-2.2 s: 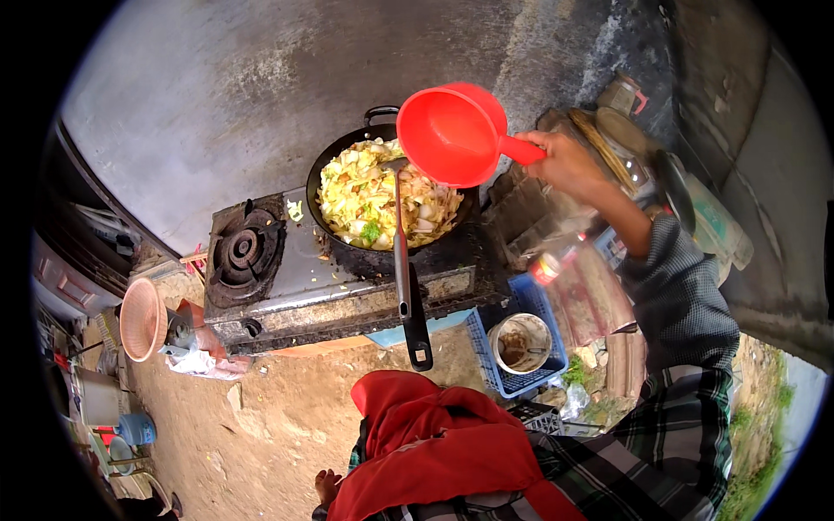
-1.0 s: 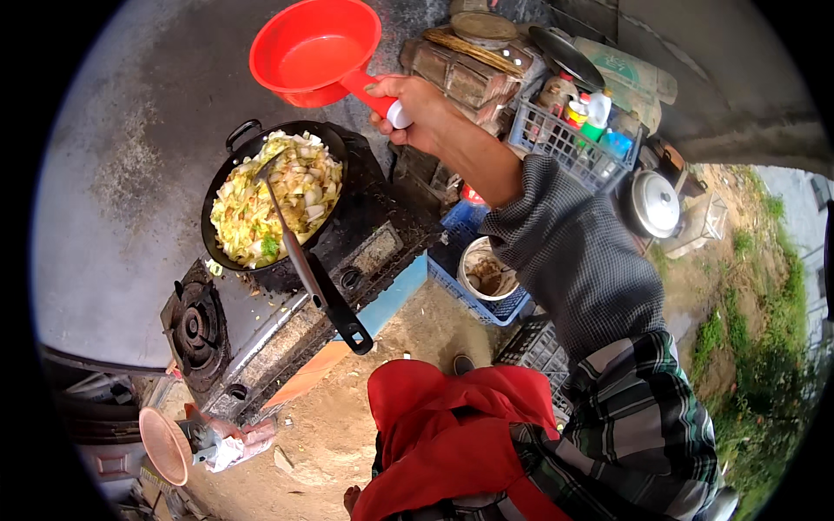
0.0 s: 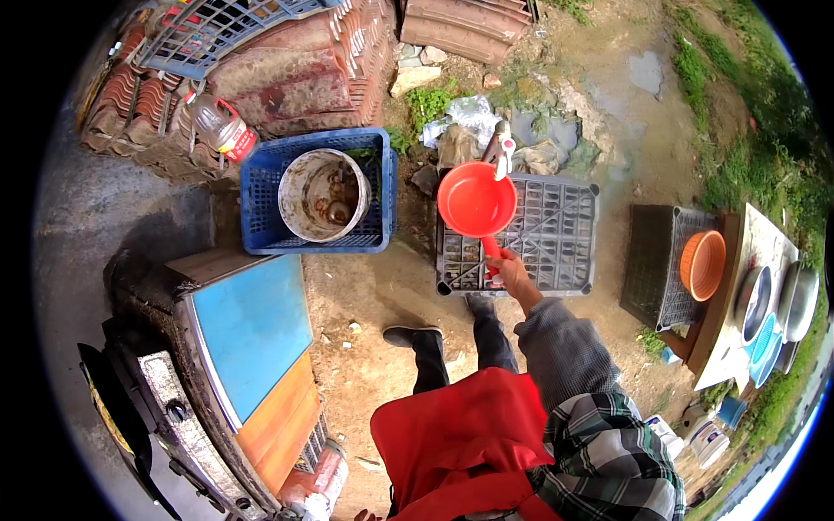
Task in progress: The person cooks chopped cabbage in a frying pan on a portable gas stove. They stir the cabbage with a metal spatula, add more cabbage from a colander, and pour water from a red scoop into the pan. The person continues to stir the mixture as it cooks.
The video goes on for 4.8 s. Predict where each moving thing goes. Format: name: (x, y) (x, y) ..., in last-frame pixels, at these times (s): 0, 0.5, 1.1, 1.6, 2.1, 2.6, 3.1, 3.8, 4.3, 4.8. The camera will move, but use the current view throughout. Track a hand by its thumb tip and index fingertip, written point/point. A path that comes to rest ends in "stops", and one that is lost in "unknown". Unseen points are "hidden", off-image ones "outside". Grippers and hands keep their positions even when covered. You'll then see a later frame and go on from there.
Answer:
red plastic water scoop: (477, 202) (477, 221) (447, 221) stops
long metal spatula: (122, 449) (122, 449) (122, 449) (96, 407) (89, 415) (87, 380) (76, 375) (98, 420) (80, 404) (111, 452)
black frying pan with cabbage: (111, 410) (111, 410) (111, 410) (116, 414) (116, 413) (117, 417) (116, 420) stops
left hand: (376, 494)/(368, 491) (347, 486)/(344, 478) (187, 484)/(183, 463) (166, 473)/(162, 462) (166, 474)/(162, 460) (165, 477)/(163, 463) (165, 479)/(166, 470) (162, 477)/(162, 467) (162, 477)/(163, 472) (165, 479)/(166, 473)
right hand: (490, 257)/(491, 254) (492, 261)/(495, 262) (156, 485)/(124, 455) (110, 410)/(93, 390) (89, 398)/(78, 393) (94, 366)/(84, 358) (78, 363)/(74, 353) (88, 402)/(88, 406) (69, 384)/(67, 384) (84, 416)/(92, 430)

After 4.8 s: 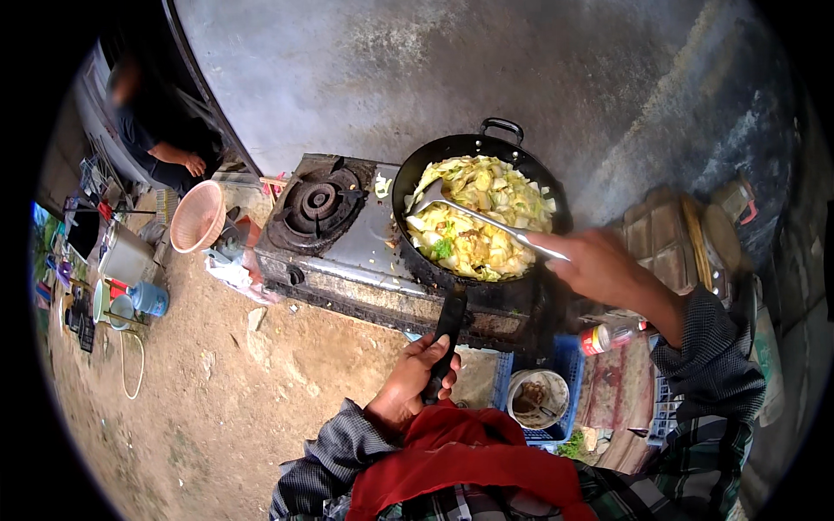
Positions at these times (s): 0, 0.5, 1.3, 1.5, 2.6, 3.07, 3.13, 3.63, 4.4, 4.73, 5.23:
long metal spatula: (485, 219) (497, 247) (520, 252) (525, 279) (562, 272) (581, 276) (567, 274) (548, 211) (495, 229) (547, 275) (560, 264)
black frying pan with cabbage: (478, 212) (482, 213) (472, 210) (491, 212) (468, 206) (481, 209) (478, 207) (465, 212) (470, 214) (504, 215) (509, 215)
left hand: (445, 337)/(452, 343) (452, 335)/(454, 344) (450, 337)/(456, 344) (460, 337)/(462, 347) (453, 338)/(464, 340) (456, 335)/(464, 339) (456, 334)/(464, 339) (472, 324)/(473, 323) (443, 337)/(452, 341) stops
right hand: (563, 262)/(535, 235) (605, 315)/(577, 286) (638, 315)/(591, 288) (623, 330)/(585, 307) (650, 340)/(634, 306) (659, 339)/(642, 306) (661, 345)/(645, 312) (649, 266)/(626, 227) (564, 292)/(552, 256) (587, 344)/(586, 305) (587, 334)/(590, 301)

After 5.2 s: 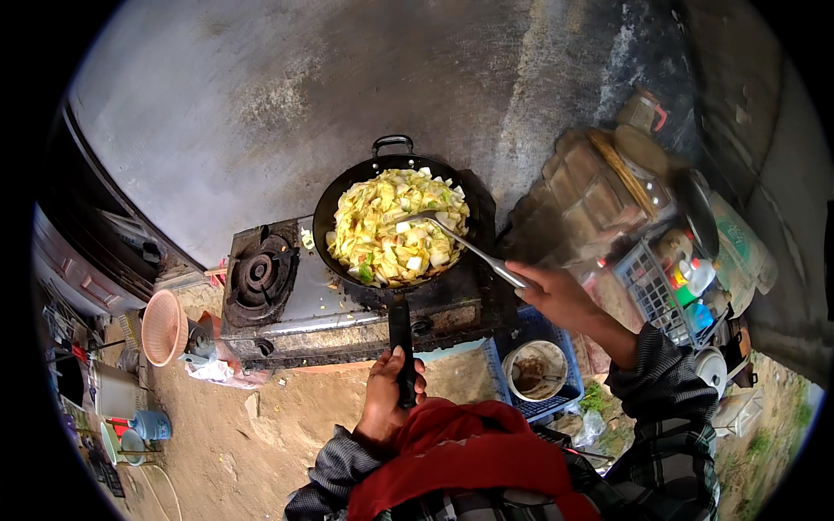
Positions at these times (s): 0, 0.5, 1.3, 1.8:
long metal spatula: (467, 244) (474, 229) (404, 225) (386, 264)
black frying pan with cabbage: (397, 224) (389, 229) (367, 235) (370, 235)
left hand: (397, 350)/(404, 357) (397, 351)/(410, 350) (408, 348)/(419, 354) (409, 353)/(424, 354)
right hand: (522, 292)/(512, 262) (520, 282)/(516, 254) (455, 273)/(450, 244) (438, 309)/(430, 278)

